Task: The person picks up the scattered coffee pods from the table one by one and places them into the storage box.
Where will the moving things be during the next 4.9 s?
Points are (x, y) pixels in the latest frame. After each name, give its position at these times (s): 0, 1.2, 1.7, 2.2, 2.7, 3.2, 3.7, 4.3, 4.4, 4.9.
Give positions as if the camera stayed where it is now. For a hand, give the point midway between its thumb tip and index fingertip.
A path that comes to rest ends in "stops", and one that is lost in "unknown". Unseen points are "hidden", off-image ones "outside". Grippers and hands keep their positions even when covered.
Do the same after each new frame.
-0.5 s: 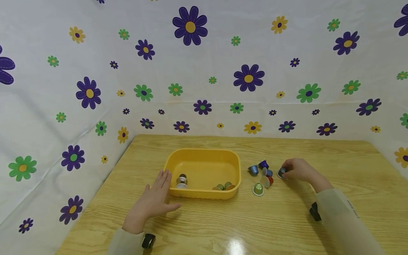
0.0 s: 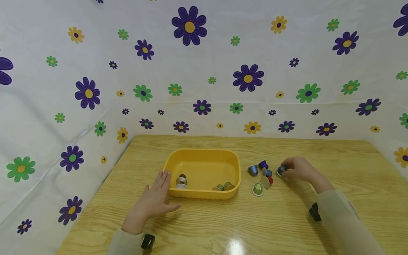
dark gray coffee pod: (281, 171) (275, 157) (273, 156) (263, 155) (248, 155) (234, 158) (231, 160) (230, 160) (230, 160) (227, 177)
right hand: (270, 168) (265, 155) (262, 155) (253, 154) (238, 154) (226, 156) (223, 158) stops

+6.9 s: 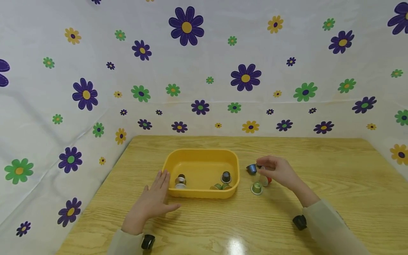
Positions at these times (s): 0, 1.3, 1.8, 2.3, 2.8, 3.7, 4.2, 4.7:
red coffee pod: (266, 181) (265, 180) (266, 182) (266, 185) (266, 186) (265, 171) (264, 166) (263, 164)
right hand: (247, 163) (253, 174) (253, 178) (253, 182) (253, 183) (254, 169) (252, 163) (252, 161)

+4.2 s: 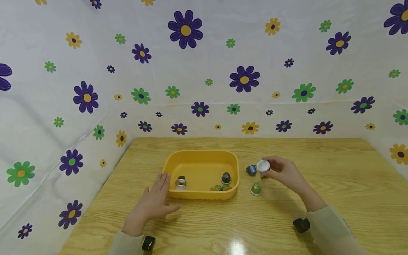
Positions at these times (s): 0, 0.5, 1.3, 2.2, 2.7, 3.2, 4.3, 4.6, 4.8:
red coffee pod: (263, 166) (262, 165) (255, 165) (224, 165) (216, 165) (211, 183) stops
right hand: (252, 163) (251, 162) (244, 162) (215, 163) (208, 163) (206, 162) (221, 160) (230, 160) (236, 160)

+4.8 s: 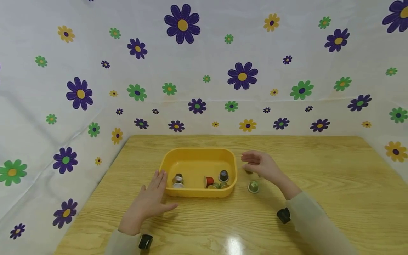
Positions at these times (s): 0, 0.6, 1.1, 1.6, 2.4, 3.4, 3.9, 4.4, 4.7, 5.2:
blue-gray coffee pod: (263, 171) (263, 171) (263, 171) (263, 171) (263, 171) (264, 174) (264, 175) (263, 169) (262, 164) (261, 160)
right hand: (233, 158) (249, 159) (253, 160) (252, 162) (248, 166) (250, 173) (251, 173) (250, 166) (249, 162) (247, 158)

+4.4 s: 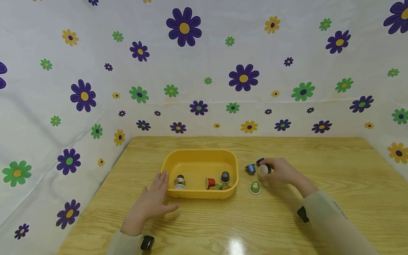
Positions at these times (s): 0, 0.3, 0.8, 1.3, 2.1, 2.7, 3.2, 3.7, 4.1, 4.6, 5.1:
blue-gray coffee pod: (265, 170) (263, 165) (262, 161) (260, 160) (241, 160) (223, 157) (220, 155) (215, 165) stops
right hand: (252, 168) (250, 164) (249, 159) (247, 158) (228, 158) (213, 156) (211, 154) (211, 153) (212, 152) (216, 153) (223, 154)

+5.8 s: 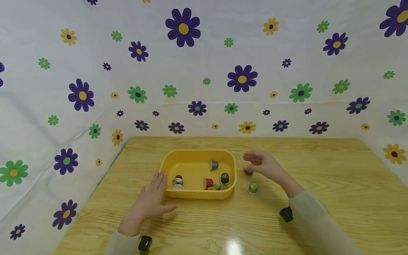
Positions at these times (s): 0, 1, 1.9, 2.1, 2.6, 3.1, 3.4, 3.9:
light green coffee pod: (253, 188) (253, 188) (253, 188) (252, 188) (252, 188) (252, 185) (252, 178) (251, 169)
right hand: (234, 158) (238, 174) (242, 183) (242, 183) (243, 184) (242, 180) (243, 174) (242, 165)

